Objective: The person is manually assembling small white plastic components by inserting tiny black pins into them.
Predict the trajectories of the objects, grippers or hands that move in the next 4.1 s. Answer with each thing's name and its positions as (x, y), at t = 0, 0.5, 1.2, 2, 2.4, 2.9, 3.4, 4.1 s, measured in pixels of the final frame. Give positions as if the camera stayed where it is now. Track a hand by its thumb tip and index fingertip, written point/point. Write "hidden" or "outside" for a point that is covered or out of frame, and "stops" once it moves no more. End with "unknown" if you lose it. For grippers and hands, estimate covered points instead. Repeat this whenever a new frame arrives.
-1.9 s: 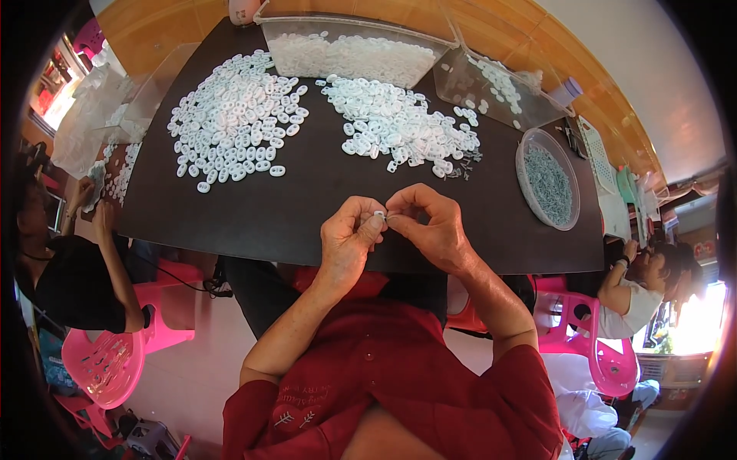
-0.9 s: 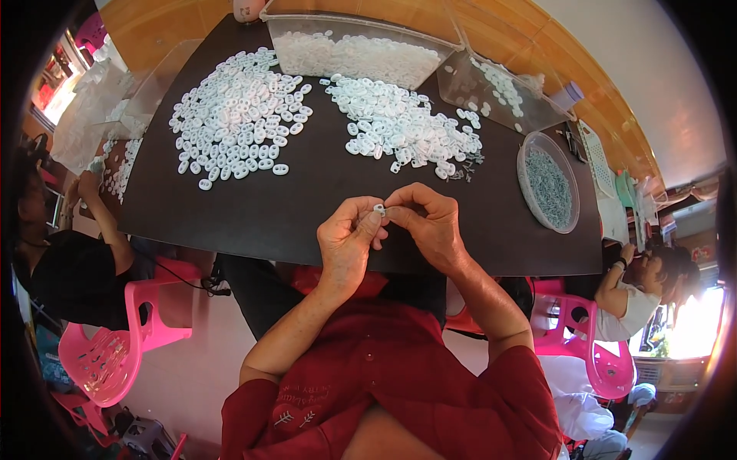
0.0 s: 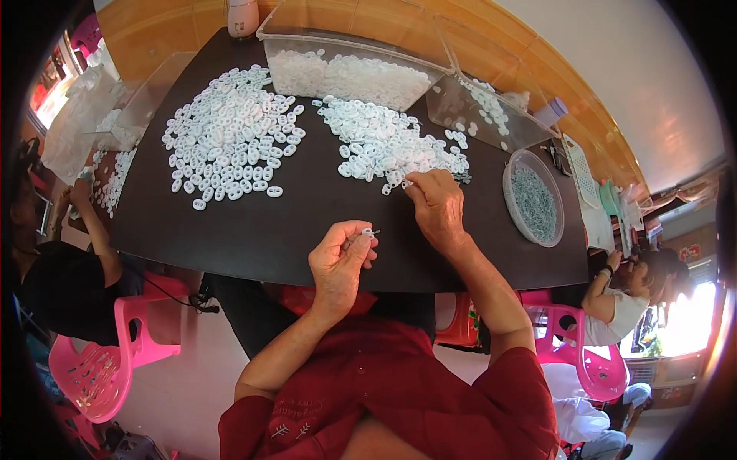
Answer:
white oval plastic shell: (367, 233) (370, 234) (365, 232) (358, 235) (356, 234) stops
tiny black pin: (375, 232) (378, 232) (373, 231) (366, 229) (362, 229) (358, 230) hidden hidden
white oval plastic shell: hidden hidden (383, 189) (371, 218) (367, 219) (363, 220) (358, 228) (359, 228)
left hand: (367, 236)/(370, 226) (369, 236)/(370, 227) (365, 234)/(367, 220) (360, 238)/(359, 218) (358, 238)/(355, 216) (355, 238)/(354, 217) stops
right hand: (412, 187)/(411, 176) (394, 169)/(392, 156) (389, 193)/(385, 181) (380, 222)/(375, 212) (376, 223)/(372, 212) (374, 224)/(370, 214) (369, 230)/(365, 224) (364, 242)/(364, 224)

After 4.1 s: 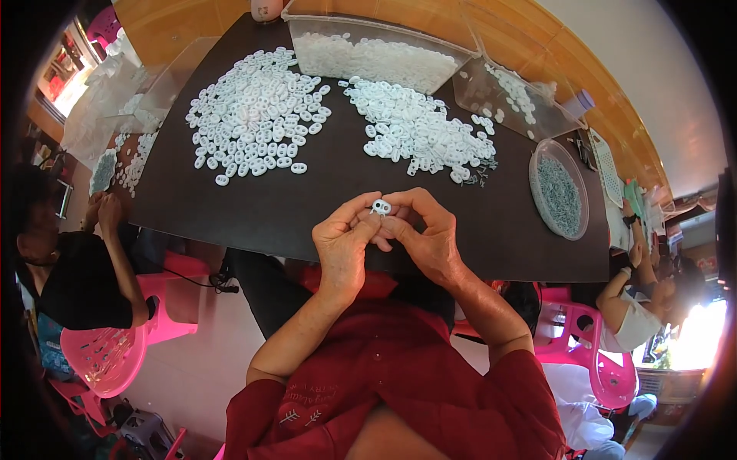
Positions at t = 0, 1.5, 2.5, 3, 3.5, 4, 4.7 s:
white oval plastic shell: (382, 207) (382, 214) (378, 214) (381, 218) stops
left hand: (375, 214)/(380, 195) (374, 218)/(378, 200) (366, 216)/(373, 204) (368, 220)/(377, 208) stops

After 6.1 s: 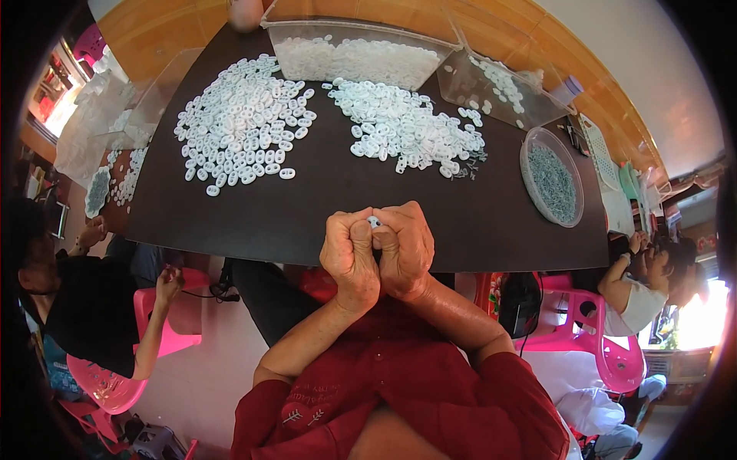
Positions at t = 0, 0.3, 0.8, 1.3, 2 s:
white oval plastic shell: (373, 222) (410, 201) hidden hidden hidden
white oval plastic shell: (374, 222) (410, 200) hidden hidden hidden
left hand: (361, 221)/(367, 214) (345, 234)/(351, 210) unknown
right hand: (382, 221)/(379, 211) (416, 204)/(419, 193) (552, 79)/(553, 71) (484, 139)/(482, 134) (471, 132)/(456, 119)

